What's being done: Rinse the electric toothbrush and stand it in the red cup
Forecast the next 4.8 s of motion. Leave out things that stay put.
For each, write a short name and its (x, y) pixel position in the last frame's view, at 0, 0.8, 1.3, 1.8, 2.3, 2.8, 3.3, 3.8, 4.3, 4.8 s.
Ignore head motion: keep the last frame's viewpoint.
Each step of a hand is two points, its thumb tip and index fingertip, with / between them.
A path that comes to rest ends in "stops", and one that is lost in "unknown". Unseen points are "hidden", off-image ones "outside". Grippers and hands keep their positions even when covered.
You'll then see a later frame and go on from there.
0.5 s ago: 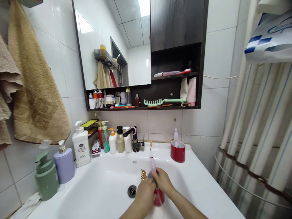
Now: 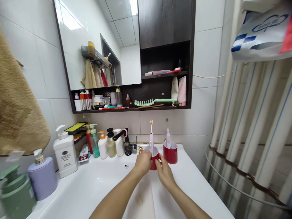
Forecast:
red cup with gold ornament: (154, 161) (155, 152) stops
red cup with gold ornament: (170, 153) (170, 153) (169, 153) (168, 154) (173, 164) (148, 200) (150, 195) (150, 199) (145, 197) (145, 197)
pink-blue electric toothbrush: (151, 145) (155, 139) stops
pink-blue electric toothbrush: (168, 139) (168, 139) (168, 139) (168, 140) (173, 149) (150, 179) (144, 182) (146, 185) (141, 190) (142, 196)
white toothbrush head with yellow bristles: (167, 123) (167, 123) (167, 123) (167, 124) (173, 128) (153, 152) (139, 159) (145, 165) (117, 160) (127, 166)
left hand: (151, 161)/(152, 159) (154, 150)/(146, 137) (138, 141)/(149, 154) (136, 172)/(144, 194) (137, 176)/(144, 190) (139, 183)/(141, 180) (138, 190)/(137, 192) (148, 190)/(151, 178) (133, 173)/(133, 172) (134, 173)/(135, 175)
right hand: (157, 160)/(158, 153) (162, 152)/(165, 140) (168, 143)/(162, 156) (165, 148)/(166, 151) (172, 162)/(173, 162) (153, 202)/(149, 195) (154, 199)/(154, 200) (152, 199)/(150, 195) (147, 200)/(145, 182) (144, 204)/(144, 209)

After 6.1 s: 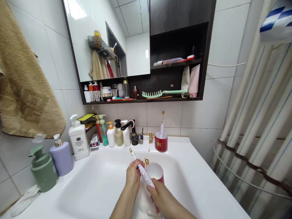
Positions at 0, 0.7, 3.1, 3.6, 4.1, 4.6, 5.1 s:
pink-blue electric toothbrush: (162, 130) (162, 130) (170, 129) (163, 127) (159, 130) stops
pink-blue electric toothbrush: (147, 179) (147, 180) hidden hidden (169, 158) (169, 160) (163, 164)
white toothbrush head with yellow bristles: (163, 116) (163, 116) (176, 118) (160, 115) (155, 116) stops
left hand: (139, 160)/(139, 160) (138, 160)/(138, 161) (170, 131)/(169, 126) (168, 127)/(164, 128) (157, 128)/(154, 128) (150, 146)/(153, 144) (149, 145)/(149, 146)

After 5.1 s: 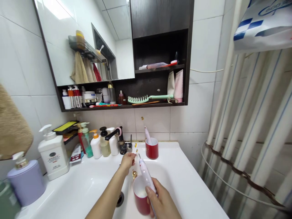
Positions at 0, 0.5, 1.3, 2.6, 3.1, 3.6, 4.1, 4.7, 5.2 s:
red cup with gold ornament: (141, 195) (141, 195) (141, 195) (141, 195) (141, 195) (141, 195) (141, 195) (142, 205) (162, 191)
pink-blue electric toothbrush: (147, 180) (127, 209) (126, 209) (131, 207) (131, 206) (130, 207) (131, 209) (137, 178) (158, 163)
white toothbrush head with yellow bristles: (136, 153) (110, 174) (113, 173) (118, 170) (119, 170) (117, 169) (120, 171) (133, 149) (159, 139)
left hand: (136, 156)/(135, 157) (121, 167)/(121, 172) (123, 167)/(122, 174) (130, 171)/(132, 178) (130, 171)/(130, 177) (129, 170)/(130, 176) (129, 171)/(133, 176) (137, 205)/(141, 198) (157, 191)/(161, 189)
right hand: (146, 185)/(143, 182) (130, 209)/(133, 216) (130, 207)/(130, 215) (133, 201)/(134, 212) (133, 201)/(134, 213) (132, 202)/(133, 213) (135, 195)/(134, 206) (138, 175)/(137, 173) (157, 165)/(155, 166)

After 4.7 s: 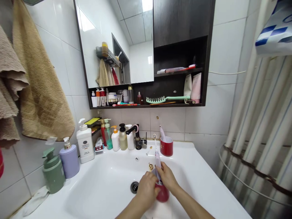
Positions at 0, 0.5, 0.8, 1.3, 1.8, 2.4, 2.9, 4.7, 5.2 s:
red cup with gold ornament: (167, 147) (167, 147) (167, 147) (167, 147) (169, 149) (166, 192) (162, 183) stops
red cup with gold ornament: (162, 190) (181, 181) (191, 164) (184, 152) (182, 150) stops
pink-blue electric toothbrush: (162, 134) (162, 134) (162, 134) (162, 134) (164, 136) (159, 167) (169, 189) hidden hidden
pink-blue electric toothbrush: (158, 165) (176, 156) (189, 145) (183, 135) stops
white toothbrush head with yellow bristles: (158, 121) (158, 121) (158, 121) (158, 121) (161, 122) (155, 145) (154, 154) (153, 149) (154, 152)
white toothbrush head with yellow bristles: (155, 141) (179, 134) (192, 126) (185, 121) stops
left hand: (158, 190)/(160, 185) (176, 180)/(179, 179) (187, 162)/(190, 163) (180, 148)/(182, 150) (167, 151)/(169, 150) (161, 192)/(167, 186) (155, 161)/(158, 163) (153, 153)/(152, 154) (148, 152)/(149, 152)
right hand: (157, 166)/(156, 164) (175, 159)/(173, 160) (186, 146)/(185, 147) (181, 139)/(180, 139) (184, 137)/(184, 136) (157, 164)/(157, 167) (165, 176)/(166, 188) unknown

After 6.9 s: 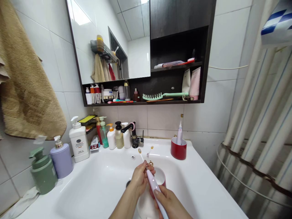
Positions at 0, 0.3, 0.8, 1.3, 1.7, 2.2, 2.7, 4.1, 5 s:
red cup with gold ornament: (159, 181) (159, 181) (159, 181) (159, 181) (159, 181) (159, 181) (159, 181) (163, 167) (164, 145)
pink-blue electric toothbrush: (156, 192) (156, 192) (157, 191) (158, 191) (158, 191) (158, 190) (157, 188) (161, 149) (160, 132)
white toothbrush head with yellow bristles: (141, 156) (142, 156) (143, 156) (144, 156) (145, 157) (145, 156) (143, 155) (159, 129) (159, 118)
left hand: (147, 160)/(149, 165) (148, 161)/(150, 167) (149, 160)/(151, 166) (151, 161)/(152, 167) (152, 162)/(153, 168) (151, 163)/(152, 166) (150, 161)/(151, 165) (161, 165)/(163, 164) (161, 144)/(160, 136)
right hand: (153, 188)/(151, 192) (154, 188)/(153, 194) (154, 187)/(152, 190) (155, 189)/(152, 188) (154, 187)/(152, 190) (155, 187)/(152, 188) (154, 185)/(152, 188) (164, 152)/(164, 150) (168, 148)/(172, 140)

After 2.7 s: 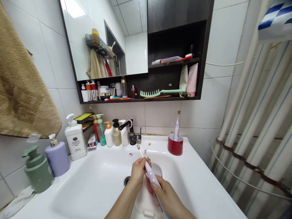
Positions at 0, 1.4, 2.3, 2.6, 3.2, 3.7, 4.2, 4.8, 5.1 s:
red cup with gold ornament: (155, 178) (161, 162) (161, 141) (159, 142) stops
red cup with gold ornament: (175, 145) (175, 145) (175, 145) (175, 145) (175, 145) (174, 150) (155, 177) (152, 177) (151, 179)
pink-blue electric toothbrush: (154, 183) (158, 145) (157, 128) stops
pink-blue electric toothbrush: (177, 131) (177, 131) (177, 131) (177, 131) (177, 131) (177, 136) (150, 158) (149, 155) (151, 169)
white toothbrush head with yellow bristles: (141, 151) (156, 126) (156, 115) stops
white toothbrush head with yellow bristles: (178, 116) (178, 116) (178, 116) (178, 116) (178, 116) (178, 118) (147, 138) (147, 137) (130, 138)
left hand: (147, 157)/(149, 161) (159, 161)/(160, 160) (158, 141)/(158, 132) (164, 138)/(149, 123) (144, 139)/(154, 159) (148, 159)/(152, 170) (149, 162)/(144, 153) (149, 149)/(150, 149) (142, 149)/(143, 150)
right hand: (151, 180)/(149, 183) (161, 148)/(161, 146) (165, 144)/(169, 136) (162, 139)/(170, 123) (167, 137)/(167, 150) (173, 149)/(174, 150) (156, 177)/(156, 180) (154, 179)/(151, 175) (158, 173)/(154, 165)

